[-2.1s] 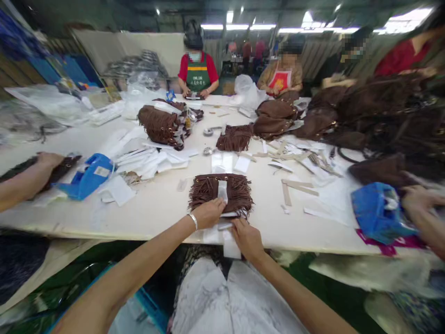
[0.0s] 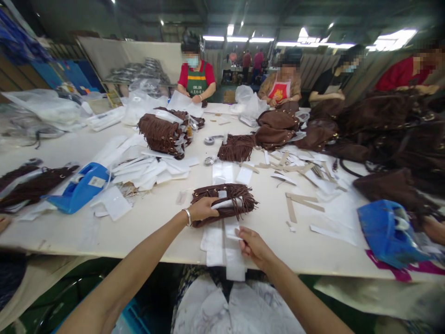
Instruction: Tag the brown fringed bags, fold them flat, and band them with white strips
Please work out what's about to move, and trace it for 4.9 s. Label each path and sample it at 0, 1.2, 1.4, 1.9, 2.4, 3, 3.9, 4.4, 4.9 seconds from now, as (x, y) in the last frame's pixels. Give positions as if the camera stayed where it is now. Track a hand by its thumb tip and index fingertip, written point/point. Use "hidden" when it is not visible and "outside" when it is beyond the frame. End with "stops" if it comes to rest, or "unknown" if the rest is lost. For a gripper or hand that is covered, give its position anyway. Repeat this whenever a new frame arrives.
brown fringed bag: (222, 201) (222, 201) (222, 201) (223, 206) (224, 210) stops
white banding strip: (234, 241) (233, 245) (233, 248) (234, 256) (236, 260) (235, 261) (235, 262) (234, 264) (228, 218)
left hand: (218, 214)/(223, 209) (219, 212)/(225, 207) (219, 213)/(224, 208) (224, 225)/(228, 216) (226, 232)/(232, 220) (226, 233)/(232, 220) (226, 238)/(233, 218) (228, 239)/(234, 219) unknown
right hand: (236, 230)/(237, 232) (230, 240)/(230, 223) (233, 271)/(228, 262) (244, 283)/(238, 279) unknown

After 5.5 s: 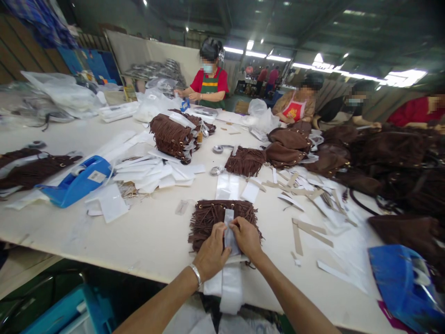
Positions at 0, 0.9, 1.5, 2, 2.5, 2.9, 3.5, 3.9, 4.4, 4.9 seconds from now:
white banding strip: (232, 238) (236, 298) (234, 245) (234, 238) (234, 239) (234, 240) (235, 242) (235, 241) (235, 245) (235, 247)
left hand: (228, 249)/(229, 229) (228, 267)/(238, 248) (227, 265)/(237, 251) (231, 251)/(234, 230) (227, 251)/(234, 233) (226, 250)/(234, 234) (228, 254)/(236, 237) (229, 256)/(237, 235) stops
right hand: (233, 224)/(233, 226) outside (236, 225)/(234, 229) (235, 217)/(234, 218) (241, 192)/(239, 191) (237, 189)/(235, 184) (241, 184)/(241, 183) (240, 182)/(242, 174) (236, 193)/(233, 187) (233, 190)/(232, 190)

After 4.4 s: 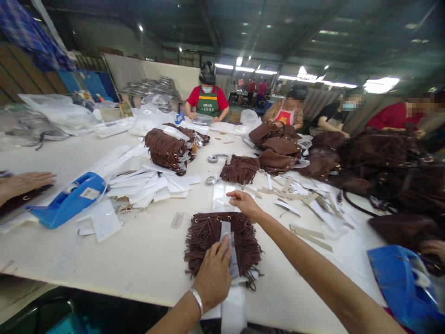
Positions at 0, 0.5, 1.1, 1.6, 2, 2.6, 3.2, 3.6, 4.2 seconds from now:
white banding strip: (232, 257) (232, 259) (232, 255) (233, 255) (233, 258) (226, 241) stops
left hand: (228, 271)/(233, 249) (225, 272)/(233, 249) (230, 268)/(233, 250) (233, 273)/(235, 250) (231, 275)/(234, 250) (230, 275)/(231, 248) (226, 268)/(228, 245) (222, 263)/(223, 239) (221, 258)/(223, 237)
right hand: (230, 203)/(227, 196) (227, 200)/(226, 200) (212, 190)/(211, 190) (214, 187)/(214, 188) (221, 204)/(219, 205) (227, 245)/(225, 247) (228, 246)/(225, 247) (228, 248)/(225, 250) (225, 255)/(225, 252)

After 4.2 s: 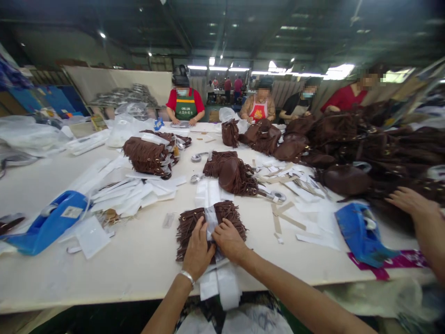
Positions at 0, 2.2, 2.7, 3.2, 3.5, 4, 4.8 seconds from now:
white banding strip: (212, 226) (209, 236) (207, 230) stops
left hand: (208, 244)/(207, 225) (209, 246)/(212, 238) (209, 245)/(211, 237) (207, 245)/(208, 241) (205, 246)/(209, 238) (206, 245)/(208, 241) (209, 246)/(213, 234)

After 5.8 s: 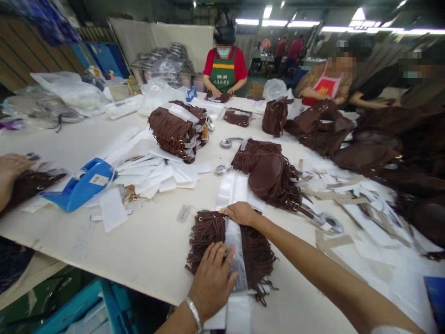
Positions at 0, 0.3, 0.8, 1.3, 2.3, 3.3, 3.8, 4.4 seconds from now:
brown fringed bag: (231, 250) (231, 251) (234, 254) (237, 256) (237, 258) (240, 263) (218, 209) (220, 171)
white banding strip: (236, 250) (236, 251) (236, 254) (240, 254) (240, 258) (228, 247) (207, 195) (217, 157)
left hand: (235, 274)/(237, 248) (235, 273)/(238, 249) (221, 315)/(222, 302) (240, 305)/(232, 302) (228, 291)/(214, 263) (210, 271)/(208, 245) (180, 204)/(190, 194) (168, 141)/(175, 151)
right hand: (221, 211)/(228, 216) (220, 216)/(228, 218) (224, 217)/(231, 220) (226, 214)/(234, 221) (238, 213)/(233, 223) unknown

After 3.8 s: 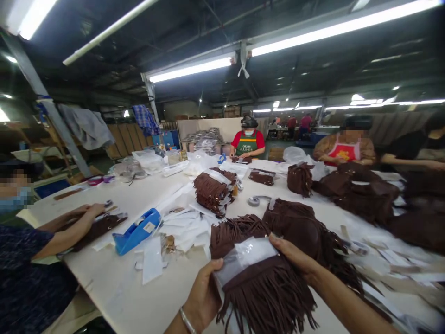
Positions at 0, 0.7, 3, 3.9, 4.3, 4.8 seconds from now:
brown fringed bag: (256, 274) (252, 232) (218, 208) (214, 210) stops
white banding strip: (245, 256) (248, 217) (219, 197) (215, 201) stops
left hand: (223, 262)/(229, 253) (211, 201)/(212, 209) (214, 229)/(216, 223) (215, 205)/(213, 198) unknown
right hand: (269, 237)/(260, 246) (266, 216)/(265, 221) (230, 196)/(227, 202) (225, 199)/(224, 204) (224, 200)/(226, 205) (219, 196)/(221, 196)

